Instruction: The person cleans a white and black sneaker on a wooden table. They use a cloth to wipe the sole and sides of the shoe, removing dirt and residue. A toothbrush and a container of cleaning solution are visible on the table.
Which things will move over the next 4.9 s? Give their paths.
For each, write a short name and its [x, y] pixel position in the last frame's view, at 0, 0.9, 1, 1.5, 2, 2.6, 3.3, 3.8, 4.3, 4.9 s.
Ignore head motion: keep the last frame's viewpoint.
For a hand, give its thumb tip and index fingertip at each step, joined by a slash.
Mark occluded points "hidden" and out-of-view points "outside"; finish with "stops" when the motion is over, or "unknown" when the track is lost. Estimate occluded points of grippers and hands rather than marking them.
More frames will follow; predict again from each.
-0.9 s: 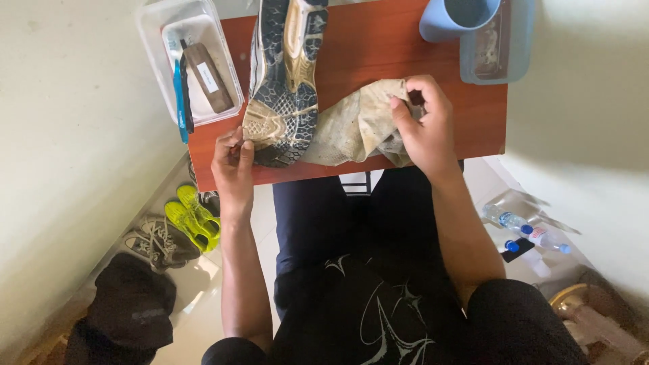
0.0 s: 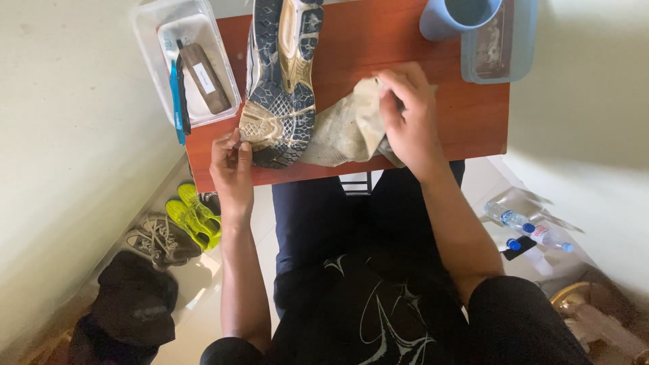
white and black sneaker: [284, 76] [284, 82] [285, 79] [290, 81] [291, 79] [312, 75] [296, 71] [294, 65] [295, 71] [295, 72]
dirty beige cloth: [355, 124] [366, 107] [369, 105] [351, 116] [359, 109] [404, 90] [387, 106] [379, 116] [381, 101] [410, 99]
left hand: [245, 143]/[240, 134] [253, 146]/[253, 136] [254, 145]/[253, 134] [255, 145]/[256, 140] [255, 147]/[251, 133] [368, 134]/[368, 120] [341, 141]/[335, 135] [322, 146]/[290, 113] [298, 150]/[283, 128] [301, 151]/[284, 129]
right hand: [388, 88]/[375, 77] [307, 23]/[308, 24] [311, 37]/[305, 29] [344, 22]/[346, 29] [320, 88]/[320, 96] [447, 73]/[461, 69] [351, 139]/[342, 133] [401, 70]/[424, 91] [408, 106]/[405, 79] [358, 107]/[347, 92]

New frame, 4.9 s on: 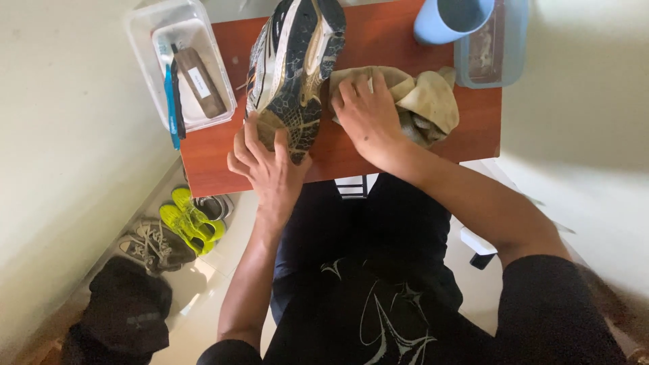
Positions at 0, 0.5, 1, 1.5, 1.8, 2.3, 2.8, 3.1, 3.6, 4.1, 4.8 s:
white and black sneaker: [292, 76] [294, 78] [294, 77] [292, 75] [291, 77] [294, 77] [293, 79] [297, 82] [298, 76] [315, 78] [313, 92]
dirty beige cloth: [406, 103] [397, 104] [405, 106] [401, 107] [402, 105] [403, 105] [385, 99] [402, 106] [397, 103] [391, 105] [403, 112]
left hand: [297, 155]/[280, 133] [295, 158]/[283, 134] [293, 159]/[286, 132] [296, 157]/[279, 136] [292, 158]/[282, 138] [296, 154]/[282, 141] [299, 160]/[267, 140] [294, 160]/[275, 143] [306, 161]/[285, 135] [326, 162]/[315, 140] [396, 152]/[407, 133]
right hand: [354, 111]/[344, 96] [375, 71]/[365, 70] [335, 45]/[333, 45] [335, 60]/[338, 62] [329, 35]/[328, 42] [314, 96]/[316, 95] [341, 33]/[341, 38] [335, 58]/[336, 69] [327, 107]/[323, 103] [388, 132]/[391, 129] [411, 147]/[405, 142]

